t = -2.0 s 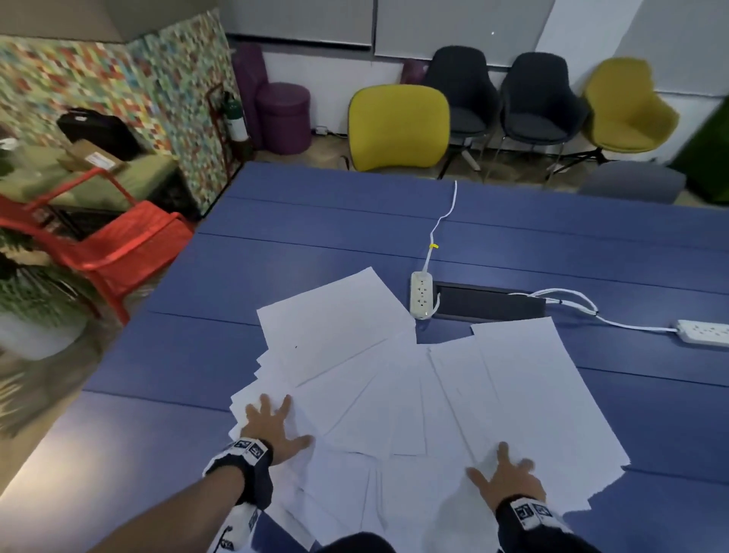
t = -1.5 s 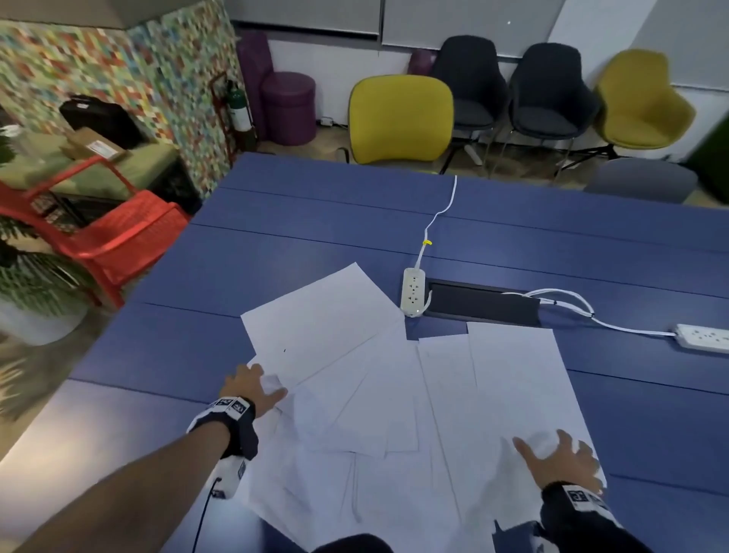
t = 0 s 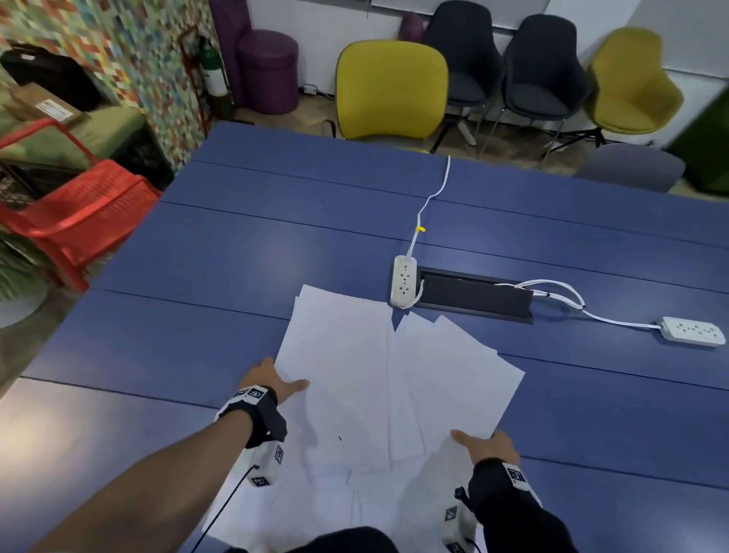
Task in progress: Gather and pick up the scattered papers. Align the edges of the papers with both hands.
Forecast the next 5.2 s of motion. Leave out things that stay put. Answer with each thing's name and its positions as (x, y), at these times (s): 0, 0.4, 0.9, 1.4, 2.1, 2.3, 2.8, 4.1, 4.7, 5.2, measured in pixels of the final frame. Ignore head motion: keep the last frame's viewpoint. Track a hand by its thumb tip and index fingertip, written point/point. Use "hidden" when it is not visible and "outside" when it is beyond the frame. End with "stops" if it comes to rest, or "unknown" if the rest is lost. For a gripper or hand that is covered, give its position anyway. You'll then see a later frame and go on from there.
stack of white paper sheets: (382, 431) (385, 441) (392, 433) (357, 427) (360, 431) (351, 431) (357, 430) (396, 310) (400, 305) (385, 349)
left hand: (308, 382)/(272, 366) (287, 394)/(266, 380) (284, 407)/(270, 389) (301, 387)/(280, 372) (308, 405)/(286, 395) (311, 404)/(289, 396) (323, 412)/(305, 401) (355, 349)/(348, 316) (353, 320)/(350, 300) (344, 325)/(337, 296)
right hand: (454, 431)/(483, 441) (503, 443)/(515, 432) (512, 414)/(520, 396) (387, 427)/(403, 392) (444, 440)/(468, 435) (406, 432)/(431, 429) (406, 436)/(437, 429) (436, 356)/(456, 337) (443, 343)/(469, 320) (429, 351)/(453, 325)

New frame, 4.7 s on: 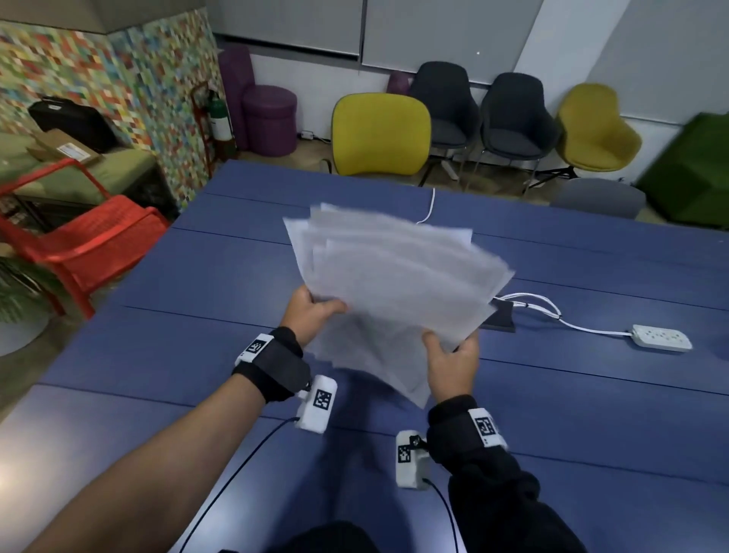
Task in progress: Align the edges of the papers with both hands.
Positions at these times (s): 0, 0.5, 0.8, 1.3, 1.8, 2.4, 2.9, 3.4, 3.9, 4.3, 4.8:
stack of white paper sheets: (390, 299) (378, 340) (380, 333) (376, 342) (377, 342) (377, 337) (379, 335) (380, 335) (376, 338) (382, 335) (377, 339)
left hand: (350, 311)/(347, 295) (342, 318)/(336, 294) (338, 311)/(336, 295) (330, 331)/(323, 301) (340, 334)/(330, 303) (321, 301)/(309, 271) (331, 271)/(332, 277) (331, 271)/(331, 280) (339, 336)/(333, 304) (344, 337)/(346, 319) (343, 337)/(341, 318)
right hand: (428, 332)/(449, 313) (416, 341)/(436, 320) (424, 332)/(437, 310) (411, 342)/(431, 320) (414, 340)/(434, 316) (412, 334)/(430, 314) (447, 291)/(442, 307) (442, 294)/(438, 307) (420, 329)/(435, 311) (417, 339)/(428, 324) (406, 335)/(419, 325)

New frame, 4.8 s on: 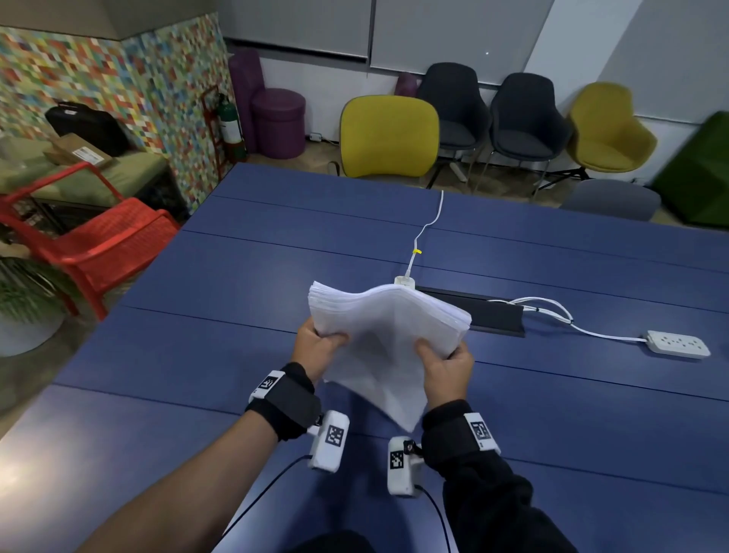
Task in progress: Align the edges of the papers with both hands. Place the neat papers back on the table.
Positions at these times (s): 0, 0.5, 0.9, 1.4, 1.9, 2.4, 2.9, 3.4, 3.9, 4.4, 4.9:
stack of white paper sheets: (384, 344) (381, 343) (385, 345) (386, 350) (373, 368) (361, 365) (369, 398) (369, 331) (368, 364) (367, 369) (365, 371)
left hand: (350, 341)/(348, 322) (347, 346)/(342, 326) (347, 352)/(343, 329) (350, 364)/(347, 345) (346, 345)/(345, 339) (338, 361)/(332, 358) (293, 402)/(303, 376) (310, 355)/(304, 335) (307, 386)/(296, 366) (299, 376)/(295, 356) (302, 376)/(300, 359)
right hand: (414, 341)/(426, 330) (416, 354)/(425, 334) (409, 363)/(416, 356) (413, 374)/(417, 365) (409, 378)/(412, 367) (400, 391)/(401, 385) (426, 402)/(425, 392) (430, 361)/(437, 349) (426, 384)/(433, 372) (432, 381)/(438, 367) (436, 350)/(449, 352)

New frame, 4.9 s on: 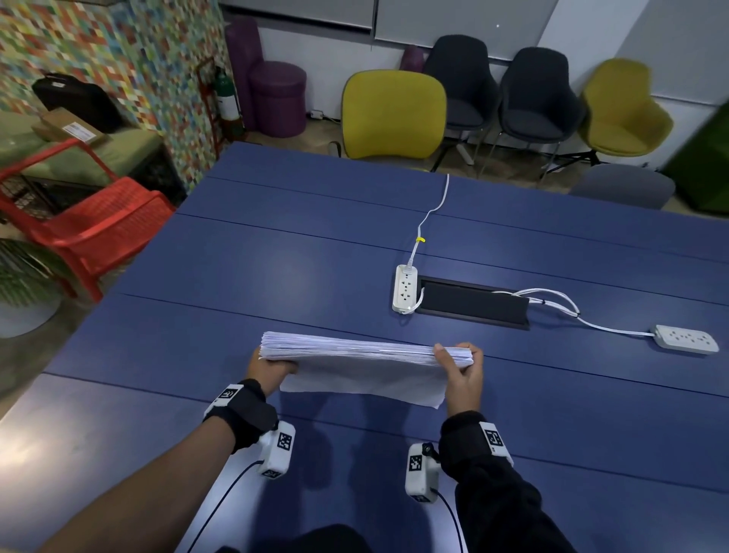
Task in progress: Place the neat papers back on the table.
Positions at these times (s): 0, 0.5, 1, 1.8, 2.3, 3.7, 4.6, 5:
stack of white paper sheets: (364, 367) (364, 367) (365, 366) (362, 365) (370, 331) (363, 315) (383, 337) (374, 346)
left hand: (299, 371)/(297, 353) (298, 373)/(295, 358) (299, 372)/(294, 357) (293, 367)/(299, 358) (307, 351)/(306, 337) (324, 301)/(319, 288) (352, 342)/(351, 316) (349, 352)/(344, 325)
right hand: (439, 348)/(452, 349) (440, 344)/(453, 355) (445, 352)/(453, 351) (419, 392)/(450, 355) (419, 366)/(429, 370) (410, 372)/(415, 356) (409, 349)/(418, 329) (398, 358)/(407, 346)

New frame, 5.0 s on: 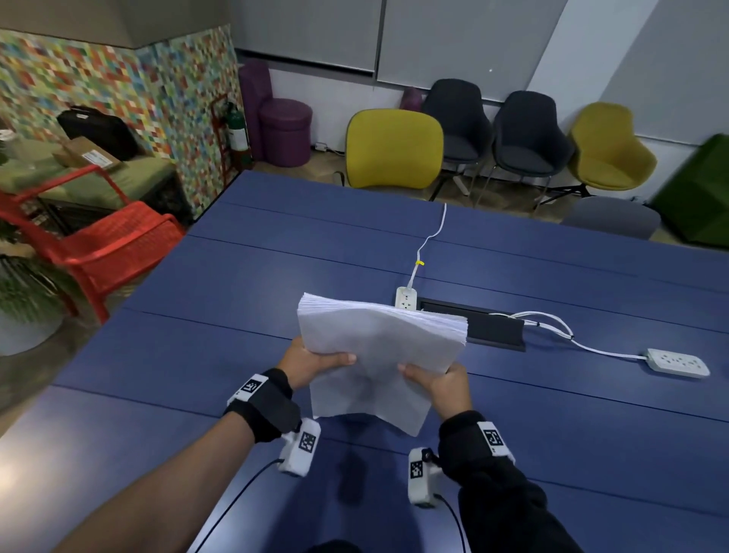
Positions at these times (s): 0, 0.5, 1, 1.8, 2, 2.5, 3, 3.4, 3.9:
stack of white paper sheets: (377, 359) (377, 366) (374, 369) (366, 365) (369, 388) (359, 395) (353, 393) stops
left hand: (354, 364)/(349, 338) (352, 379)/(351, 357) (350, 390)/(345, 367) (346, 375)/(342, 365) (345, 412)/(342, 407) (335, 424)/(326, 418) (307, 411)/(299, 392) (309, 418)/(299, 408) (308, 417)/(302, 423)
right hand: (400, 370)/(408, 359) (396, 381)/(407, 366) (391, 388)/(403, 375) (391, 402)/(395, 400) (391, 418)/(396, 417) (405, 447)/(403, 449) (388, 450)/(391, 448) (391, 443)/(395, 440) (385, 447)/(387, 453)

